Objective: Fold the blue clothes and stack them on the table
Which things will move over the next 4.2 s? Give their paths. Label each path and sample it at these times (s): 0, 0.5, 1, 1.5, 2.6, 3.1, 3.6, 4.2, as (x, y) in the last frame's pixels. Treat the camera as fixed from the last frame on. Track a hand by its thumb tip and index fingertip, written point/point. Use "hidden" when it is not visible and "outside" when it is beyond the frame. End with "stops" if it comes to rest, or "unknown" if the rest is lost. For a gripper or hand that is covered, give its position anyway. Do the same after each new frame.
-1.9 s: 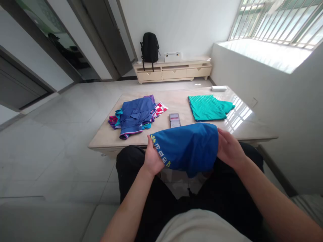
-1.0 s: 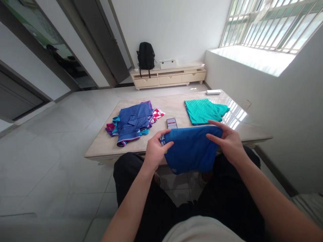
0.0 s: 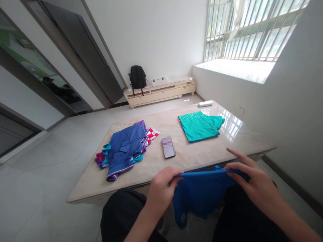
bright blue garment with white lettering: (202, 191) (195, 91) (197, 105) (200, 120) (201, 131) stops
navy polo shirt with striped trim: (126, 147) (126, 147) (126, 147) (126, 147) (126, 147) (126, 143) (161, 189) (187, 219)
left hand: (181, 176)/(186, 174) (179, 78)/(179, 76) (190, 115)/(191, 116) (196, 139)/(196, 139) (130, 152)/(127, 150) (125, 146)/(125, 144) outside (174, 227)/(177, 199)
right hand: (228, 170)/(224, 169) (210, 66)/(208, 69) (211, 112)/(208, 113) (217, 132)/(215, 132) (207, 159)/(207, 159) (198, 162)/(199, 163) (178, 201)/(175, 219) (206, 237)/outside

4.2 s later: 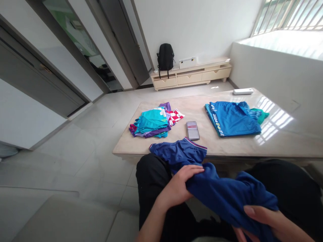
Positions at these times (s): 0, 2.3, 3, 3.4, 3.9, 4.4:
navy polo shirt with striped trim: (215, 185) (239, 221) (238, 202) (224, 193) (228, 200) (238, 219)
left hand: (199, 188)/(204, 168) (273, 241)/outside (215, 216)/(212, 219) (182, 185)/(187, 186) (187, 181)/(188, 184) (205, 218)/(215, 224)
right hand: (236, 201)/(233, 230) (252, 241)/(232, 199) (255, 190)/(246, 182) (260, 181)/(254, 170) (259, 192)/(245, 179) (240, 205)/(226, 181)

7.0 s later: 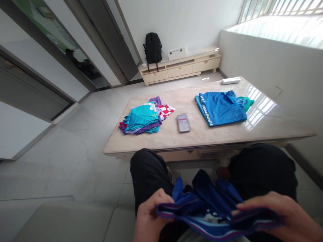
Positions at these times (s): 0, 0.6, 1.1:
navy polo shirt with striped trim: (212, 205) (207, 186) (207, 212)
left hand: (176, 218)/(173, 218) (171, 173)/(174, 173) (198, 179)/(201, 180)

